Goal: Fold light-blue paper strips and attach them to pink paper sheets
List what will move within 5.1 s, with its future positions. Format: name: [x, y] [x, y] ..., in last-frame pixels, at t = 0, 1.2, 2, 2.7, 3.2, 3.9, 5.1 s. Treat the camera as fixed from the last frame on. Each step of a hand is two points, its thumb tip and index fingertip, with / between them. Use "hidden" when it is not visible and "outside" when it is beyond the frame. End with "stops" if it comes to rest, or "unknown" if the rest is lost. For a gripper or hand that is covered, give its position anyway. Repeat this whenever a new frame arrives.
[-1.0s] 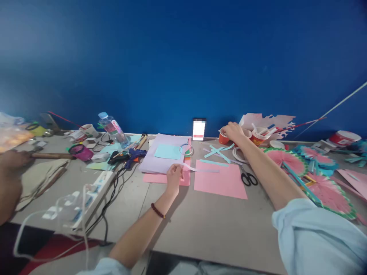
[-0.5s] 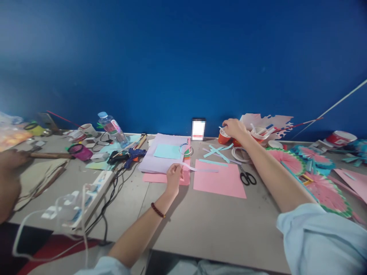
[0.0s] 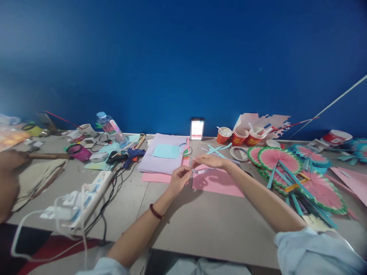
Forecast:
lavender paper strip: [201, 171] [213, 184] [213, 177] [217, 181] [211, 181] [219, 187] [217, 186]
pink paper sheet: [217, 179] [217, 179] [217, 179] [217, 170] stops
left hand: [193, 171]/[192, 174] [197, 177]/[195, 180] [196, 183]/[203, 182] [201, 182]/[206, 176] [191, 183]/[194, 184] [191, 186]/[194, 186] [191, 186]/[196, 183]
right hand: [192, 159]/[192, 170] [206, 173]/[204, 184] [211, 175]/[210, 180] [215, 179]/[215, 183] [208, 181]/[209, 183] [199, 181]/[203, 184] [201, 182]/[204, 185]

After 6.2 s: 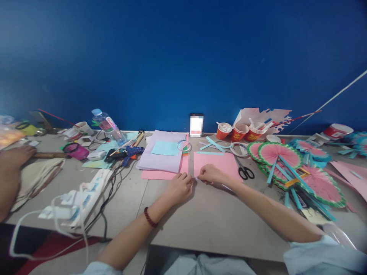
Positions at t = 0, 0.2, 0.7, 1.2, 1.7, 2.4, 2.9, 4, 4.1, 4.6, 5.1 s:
lavender paper strip: [216, 183] [216, 182] [215, 182] [214, 181] [202, 178] [202, 179] [204, 178] [205, 178] [207, 178] stops
left hand: [190, 185]/[195, 181] [190, 185]/[195, 181] [190, 185]/[195, 182] [191, 187]/[199, 183] [192, 186]/[200, 181] [192, 187]/[199, 181] [195, 189]/[202, 180] [195, 188]/[200, 183] [198, 187]/[202, 185] [201, 189]/[208, 182] [202, 189]/[209, 179]
right hand: [200, 179]/[203, 180] [200, 179]/[203, 180] [201, 179]/[202, 180] [201, 178]/[203, 179] [202, 177]/[208, 181] [203, 178]/[208, 180] [205, 177]/[212, 180] [206, 178]/[215, 179] [207, 178]/[215, 180] stops

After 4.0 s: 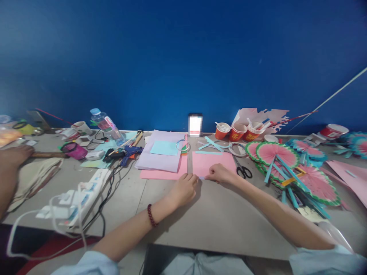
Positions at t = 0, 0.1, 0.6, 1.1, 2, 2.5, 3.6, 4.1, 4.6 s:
lavender paper strip: [204, 178] [205, 178] [208, 180] [208, 179] [210, 179] [210, 179] [212, 179] stops
left hand: [194, 187]/[199, 183] [197, 186]/[201, 184] [200, 188]/[207, 181] [201, 189]/[208, 178] [201, 189]/[207, 178] [201, 189]/[209, 183] [202, 189]/[209, 181] [202, 190]/[209, 181] [206, 192]/[210, 186]
right hand: [204, 178]/[214, 179] [206, 177]/[214, 179] [209, 177]/[216, 180] [209, 178]/[216, 180] [212, 178]/[217, 179] [212, 178]/[216, 179] [215, 179]/[217, 175] stops

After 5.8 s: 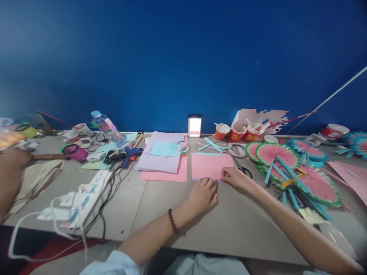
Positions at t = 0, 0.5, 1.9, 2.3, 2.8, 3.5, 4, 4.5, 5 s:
left hand: [217, 197]/[218, 182] [217, 196]/[219, 184] [218, 197]/[221, 182] [218, 197]/[221, 182] [217, 196]/[217, 182] [202, 189]/[200, 188] [201, 182]/[203, 180] [199, 181]/[205, 179] [199, 180]/[205, 177]
right hand: [221, 179]/[225, 179] [227, 179]/[228, 180] [234, 178]/[240, 179] [246, 174]/[241, 173] [233, 193]/[229, 180] [233, 188]/[227, 179] [213, 155]/[210, 151] [213, 157]/[210, 159] [212, 159]/[209, 160]

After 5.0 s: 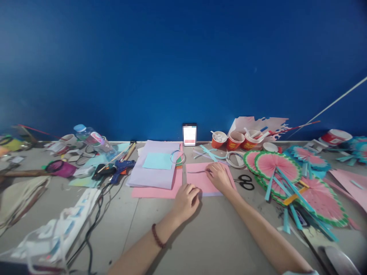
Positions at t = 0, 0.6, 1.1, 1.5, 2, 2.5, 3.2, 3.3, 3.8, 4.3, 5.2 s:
light-blue paper strip: [202, 170] [202, 174] [202, 176] [199, 178] [200, 179] [194, 186] stops
white tape roll: [178, 157] [178, 157] [178, 157] [178, 157] [179, 158] [199, 160] [202, 170] [201, 170] [200, 168] [198, 167] [195, 165]
left hand: [196, 196]/[202, 192] [193, 195]/[198, 194] [192, 194]/[197, 192] [190, 187]/[195, 184] [176, 163]/[179, 164] [193, 169]/[192, 169] [201, 184]/[207, 171] [201, 187]/[209, 169] [203, 177]/[198, 184] [204, 177]/[197, 186] [204, 177]/[194, 185]
right hand: [208, 170]/[206, 171] [205, 171]/[202, 173] [208, 169]/[206, 171] [204, 171]/[200, 172] [203, 170]/[200, 172] [204, 169]/[205, 156] [207, 167]/[206, 159] [211, 163]/[205, 162] [209, 168]/[205, 158] [204, 171]/[201, 161] [204, 171]/[204, 165]

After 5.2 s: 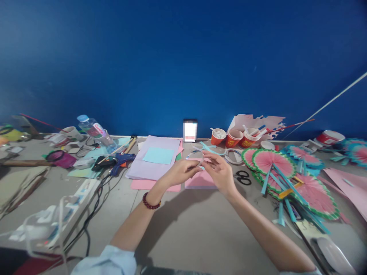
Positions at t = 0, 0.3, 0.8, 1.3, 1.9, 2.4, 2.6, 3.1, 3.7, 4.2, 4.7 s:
light-blue paper strip: [194, 170] [194, 170] [194, 170] [194, 170] hidden hidden hidden hidden hidden hidden [211, 169]
white tape roll: [195, 157] [195, 157] [196, 162] [195, 166] [195, 162] [202, 166] [202, 167] [202, 166] [201, 168] [202, 164] [226, 149]
left hand: [203, 167]/[193, 175] [202, 168]/[195, 175] [202, 166]/[200, 175] [194, 157]/[196, 159] [196, 157]/[193, 156] [204, 166]/[206, 164] [205, 168]/[204, 162] [203, 164]/[205, 160] [202, 161]/[199, 163] [200, 162]/[202, 163] [209, 169]/[212, 168]
right hand: [203, 163]/[204, 157] [204, 163]/[204, 161] [204, 164]/[203, 153] [203, 166]/[201, 160] [203, 165]/[211, 160] [207, 160]/[214, 157] [207, 160]/[209, 157] [204, 163]/[203, 161] [205, 161]/[205, 155] [202, 161]/[204, 161] [229, 145]/[230, 146]

